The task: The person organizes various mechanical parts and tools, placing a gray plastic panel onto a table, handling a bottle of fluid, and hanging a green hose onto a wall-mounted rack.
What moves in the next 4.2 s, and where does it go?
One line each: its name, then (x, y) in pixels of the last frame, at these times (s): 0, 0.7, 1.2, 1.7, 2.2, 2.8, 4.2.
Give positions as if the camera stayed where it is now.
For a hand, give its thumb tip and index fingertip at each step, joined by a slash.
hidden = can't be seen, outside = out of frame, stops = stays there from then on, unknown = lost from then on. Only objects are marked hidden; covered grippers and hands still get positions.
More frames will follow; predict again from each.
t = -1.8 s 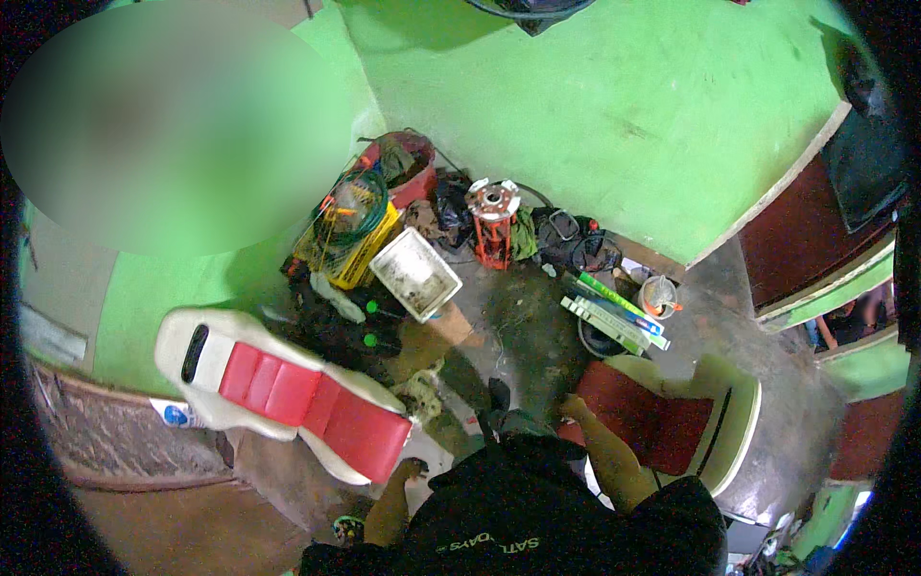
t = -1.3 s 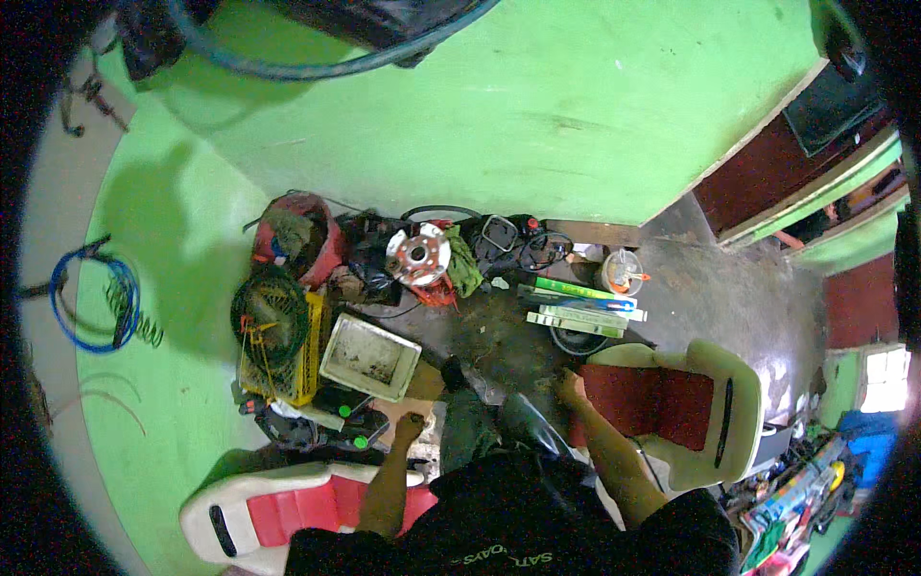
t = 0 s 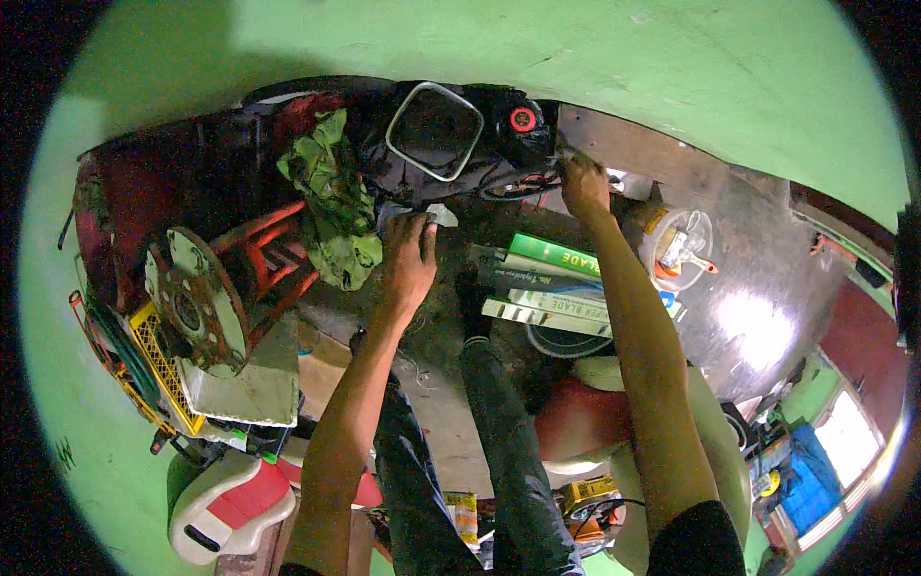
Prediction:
short black rubber hose: (511, 184) (470, 166) (485, 359) outside outside outside outside
left hand: (434, 228)/(426, 213) (450, 227)/(448, 223) (408, 404)/(404, 365) outside unknown
right hand: (566, 178)/(563, 160) (558, 177)/(551, 163) (574, 352)/(606, 304) outside unknown

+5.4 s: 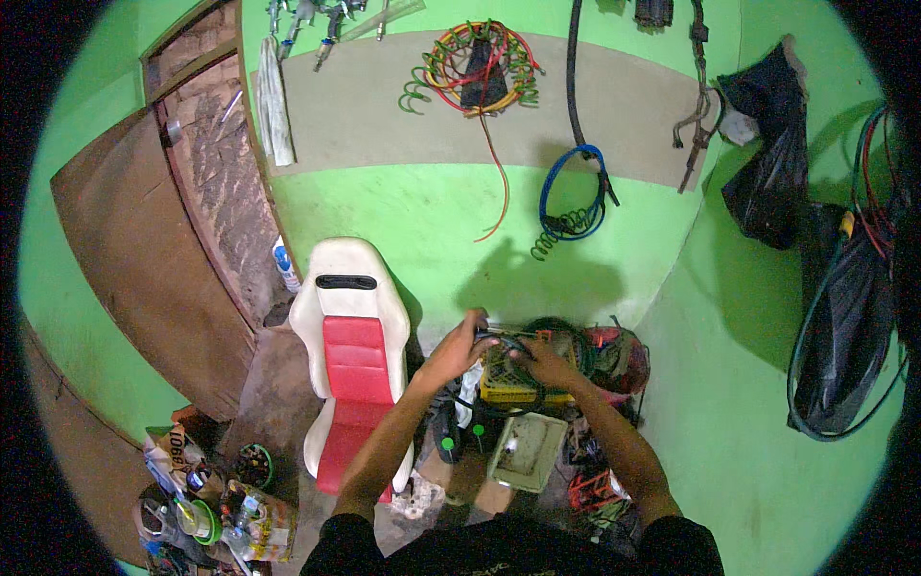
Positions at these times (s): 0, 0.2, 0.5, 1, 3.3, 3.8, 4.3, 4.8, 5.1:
short black rubber hose: (504, 372) (465, 333) (437, 296) (441, 173) hidden hidden hidden hidden hidden
left hand: (487, 338)/(475, 320) (437, 323)/(423, 314) (394, 331)/(399, 336) (358, 209)/(358, 207) (431, 226)/(434, 224) (468, 403)/(473, 400) (521, 387)/(526, 370) (507, 391)/(515, 369) (525, 350)/(525, 332)
right hand: (509, 357)/(510, 342) (511, 325)/(511, 326) (500, 290)/(494, 295) (558, 152)/(566, 147) (546, 258)/(561, 248) (529, 402)/(539, 388) (547, 406)/(547, 398) (542, 393)/(544, 389) (554, 349)/(553, 344)

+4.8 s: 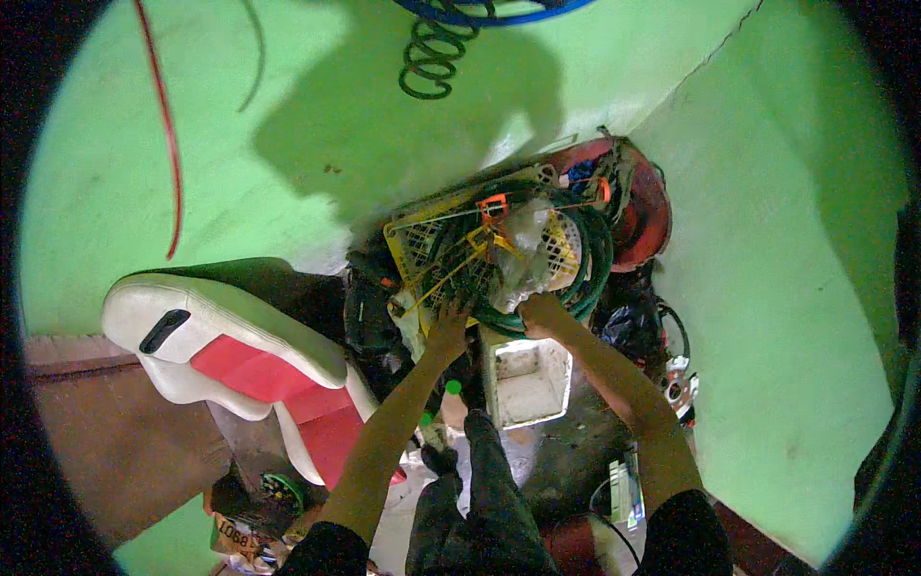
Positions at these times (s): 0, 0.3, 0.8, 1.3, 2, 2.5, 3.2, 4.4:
coiled green hose: (524, 256) (537, 264) (499, 230) (522, 182) (76, 333) hidden hidden hidden
left hand: (473, 336)/(471, 296) (481, 293)/(467, 255) (446, 301)/(405, 277) (371, 231)/(356, 207) unknown
right hand: (530, 329)/(531, 316) (541, 287)/(533, 262) (512, 209)/(505, 171) (693, 132)/(658, 106) unknown

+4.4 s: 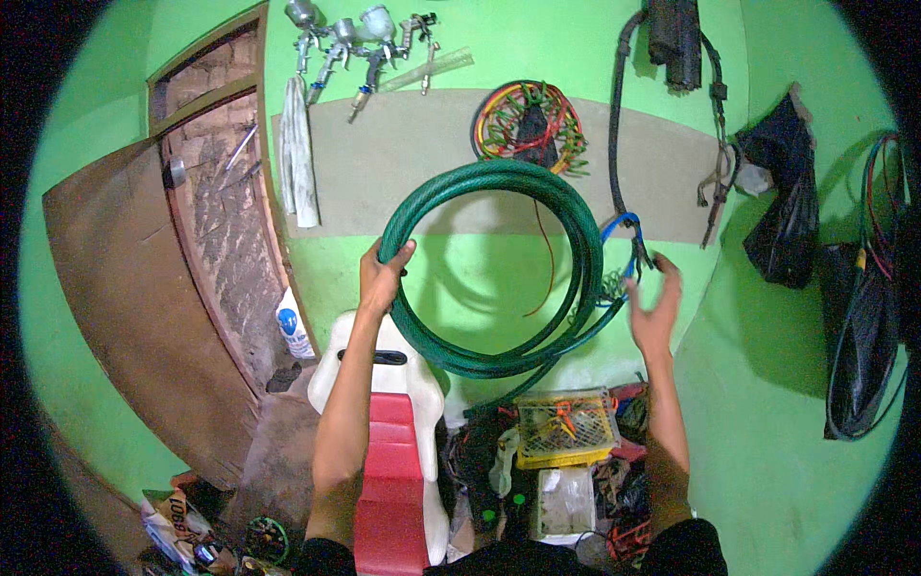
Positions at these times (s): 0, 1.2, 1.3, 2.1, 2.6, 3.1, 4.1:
coiled green hose: (492, 268) (531, 119) (528, 116) (532, 128) (534, 135) stops
left hand: (413, 242)/(405, 248) (462, 105)/(442, 100) (461, 98)/(443, 91) (478, 89)/(473, 72) (483, 92)/(475, 80) (518, 87)/(523, 65) (524, 82)/(519, 66)
right hand: (628, 282)/(660, 255) (599, 124)/(608, 114) (589, 114)/(603, 106) (589, 113)/(604, 94) (588, 123)/(603, 105) (572, 97)/(584, 77) (562, 88)/(565, 73)

